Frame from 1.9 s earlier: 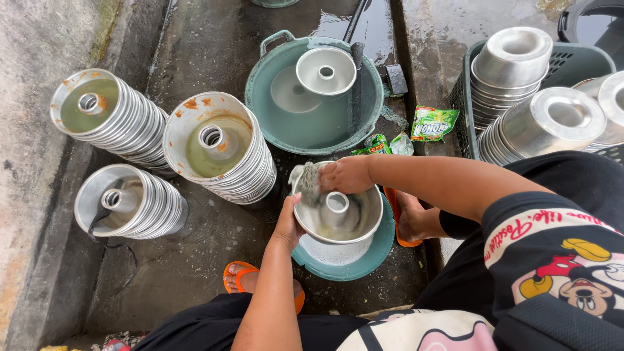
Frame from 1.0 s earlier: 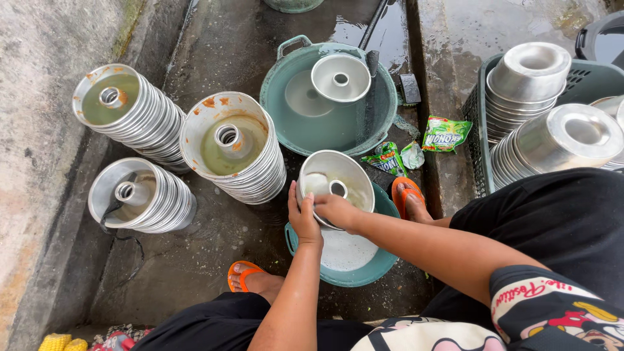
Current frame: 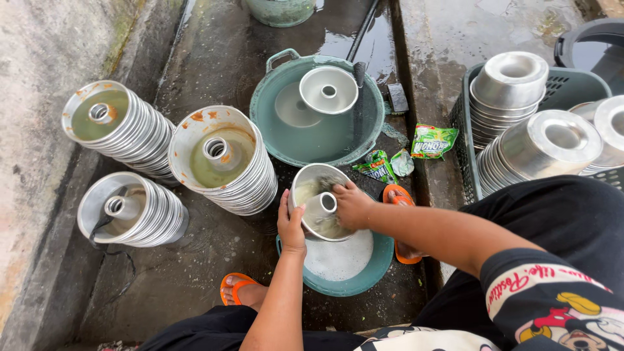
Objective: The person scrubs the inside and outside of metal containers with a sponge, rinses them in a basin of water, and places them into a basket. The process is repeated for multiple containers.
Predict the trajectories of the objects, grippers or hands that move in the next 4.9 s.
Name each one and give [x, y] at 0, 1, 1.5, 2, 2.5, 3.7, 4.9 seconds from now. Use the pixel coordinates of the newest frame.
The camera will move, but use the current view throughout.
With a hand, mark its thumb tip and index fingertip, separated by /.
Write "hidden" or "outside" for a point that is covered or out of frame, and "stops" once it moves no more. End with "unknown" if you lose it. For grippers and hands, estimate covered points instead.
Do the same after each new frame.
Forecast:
aluminium ring cake pan: [325, 203] [314, 199] [337, 229] [340, 222] [321, 203] [299, 111] [291, 133]
aluminium ring cake pan: [329, 91] [329, 91] [329, 91] [329, 91] [329, 91] [329, 91] [336, 126]
green scouring sponge: [330, 185] [363, 193] [320, 179] [333, 173] [352, 184] [342, 207] [342, 207]
left hand: [300, 205]/[288, 189] [271, 211]/[284, 204] [329, 210]/[321, 198] [325, 205]/[330, 199] [313, 195]/[317, 187] [331, 130]/[327, 123] [318, 155]/[311, 152]
right hand: [341, 220]/[334, 208] [355, 185]/[358, 186] [320, 189]/[321, 182] [337, 174]/[334, 174] [343, 178]/[340, 183] [344, 125]/[343, 116] [331, 153]/[331, 151]

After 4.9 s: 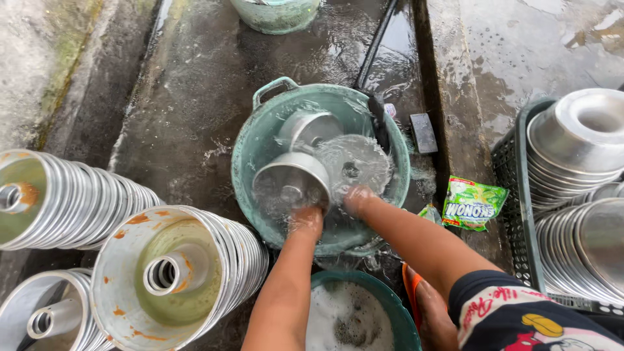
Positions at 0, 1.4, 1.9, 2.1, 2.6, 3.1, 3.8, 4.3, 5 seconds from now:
aluminium ring cake pan: [292, 185] [326, 193] [314, 188] [311, 188] [318, 201] [327, 199] [335, 175] [267, 190] [285, 172]
aluminium ring cake pan: [351, 170] [327, 176] [313, 175] [304, 178] [318, 188] [324, 188] [369, 171] [291, 176] [310, 162]
aluminium ring cake pan: [312, 132] [312, 132] [345, 139] [353, 141] [358, 146] [357, 157] [378, 192] [334, 198] [340, 183]
left hand: [326, 218]/[318, 209] [276, 203]/[294, 192] [274, 196]/[285, 203] [268, 202]/[281, 202] [268, 203]/[285, 195] [286, 204]/[296, 209] [355, 203]/[338, 191] [315, 209]/[308, 199] [322, 196]/[319, 190]
right hand: [343, 201]/[343, 195] [369, 141]/[366, 137] [352, 175]/[343, 163] [342, 171]/[335, 157] [344, 168]/[346, 161] [364, 200]/[368, 193] [382, 188]/[391, 184] [349, 203]/[354, 204] [345, 193]/[337, 194]

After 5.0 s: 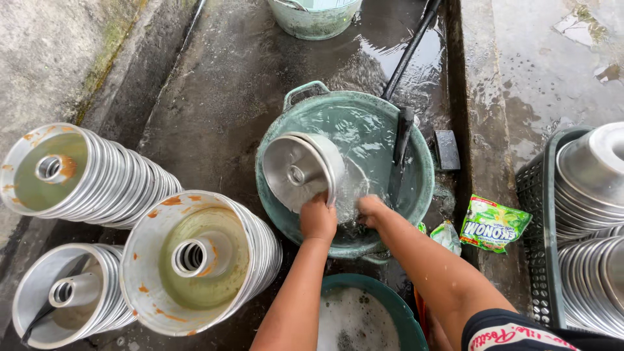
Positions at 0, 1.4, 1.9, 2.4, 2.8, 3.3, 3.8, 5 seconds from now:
aluminium ring cake pan: [298, 174] [294, 231] [302, 233] [312, 231] [336, 213] [403, 190] [475, 191] outside
aluminium ring cake pan: [324, 166] [332, 229] [340, 233] [345, 234] [359, 201] [412, 175] [482, 183] outside
aluminium ring cake pan: [348, 190] outside outside outside [531, 220] [445, 153] [478, 169] outside
left hand: [332, 200]/[330, 194] [335, 276]/[319, 256] [338, 281]/[327, 258] [343, 269]/[333, 243] [358, 197]/[341, 179] [364, 187]/[386, 158] [430, 180]/[439, 145] [376, 229]/[373, 230]
right hand: [353, 200]/[345, 201] outside/[301, 316] outside/[264, 344] outside [606, 228]/outside [523, 209]/[548, 156] [621, 148]/[503, 143] outside

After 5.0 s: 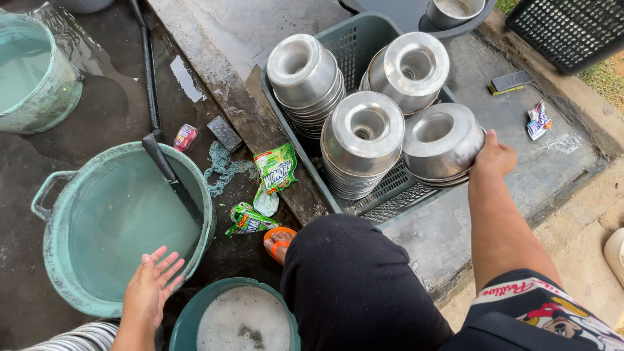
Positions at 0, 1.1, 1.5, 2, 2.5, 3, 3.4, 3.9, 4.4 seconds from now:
aluminium ring cake pan with orange residue: outside outside outside outside outside outside outside [128, 339] outside
green scouring sponge: [253, 336] [253, 336] [253, 336] [253, 336] [253, 336] [253, 336] [239, 330] [237, 320] [236, 309]
left hand: [145, 254]/[166, 248] [58, 321]/[74, 297] outside outside outside outside outside outside/[143, 341] outside
right hand: [491, 131]/[496, 143] [237, 92]/[236, 79] outside/[27, 339] [18, 340]/[10, 327] outside [176, 303]/[181, 304] [265, 327]/[258, 330] [270, 328]/[270, 319] [258, 318]/[251, 313]

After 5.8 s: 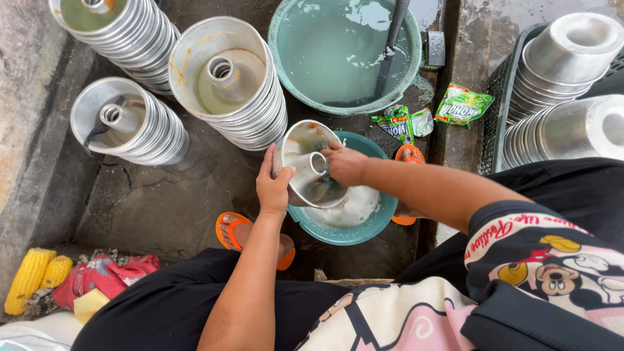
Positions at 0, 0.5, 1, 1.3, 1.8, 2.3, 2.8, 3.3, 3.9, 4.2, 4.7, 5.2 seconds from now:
aluminium ring cake pan with orange residue: [313, 164] [311, 164] [313, 159] [329, 172] [318, 159] [326, 161] [322, 171] [321, 167] [320, 153] [326, 174] [328, 170] [312, 154]
green scouring sponge: [329, 166] [319, 163] [312, 184] [310, 145] [311, 177] [304, 161] hidden hidden [321, 176] [341, 159] [330, 143] [315, 186]
left hand: [291, 169]/[275, 145] [299, 168]/[281, 143] [293, 168]/[272, 144] [299, 168]/[296, 146] [298, 163]/[279, 140] [292, 159]/[288, 144] [319, 174]/[297, 142] [331, 189]/[318, 143] [305, 162]/[284, 133] [311, 172]/[302, 141] [308, 171]/[296, 139] [288, 158]/[271, 137]
right hand: [337, 180]/[339, 176] [327, 190]/[319, 181] [323, 191]/[313, 192] [343, 158]/[336, 154] [313, 192]/[308, 193] [324, 197]/[313, 193] [311, 159]/[311, 151] [316, 144]/[314, 154] [314, 181]/[305, 174] [352, 180]/[351, 177] [337, 179]/[326, 169] [308, 189]/[305, 189]

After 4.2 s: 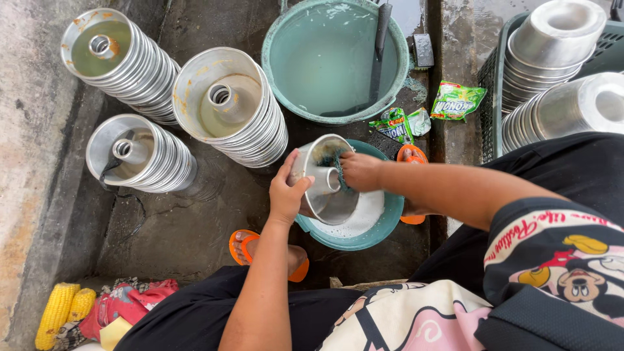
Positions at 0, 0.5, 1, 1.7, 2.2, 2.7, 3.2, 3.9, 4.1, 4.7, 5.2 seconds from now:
aluminium ring cake pan with orange residue: [325, 179] [326, 175] [309, 162] [318, 173] [319, 178] [318, 172] [336, 187] [329, 204] [327, 204] [323, 192] [341, 193]
green scouring sponge: [337, 164] [325, 150] [314, 192] [330, 189] [320, 161] hidden hidden [361, 181] [353, 185] [325, 189] [322, 168]
left hand: [310, 179]/[299, 151] [307, 178]/[292, 149] [287, 168]/[269, 150] [286, 162]/[283, 157] [313, 175]/[288, 155] [336, 190]/[308, 149] [335, 175]/[336, 175] [329, 196]/[320, 195] [318, 194]/[311, 194] [320, 187]/[293, 177] [308, 186]/[309, 178]
right hand: [352, 183]/[350, 181] [336, 183]/[325, 175] [310, 196]/[307, 197] [330, 203]/[319, 193] [322, 182]/[323, 175] [329, 175]/[315, 160] [341, 167]/[331, 158] [362, 204]/[346, 194] [362, 216]/[351, 208] [321, 200]/[314, 199] [350, 180]/[348, 177]

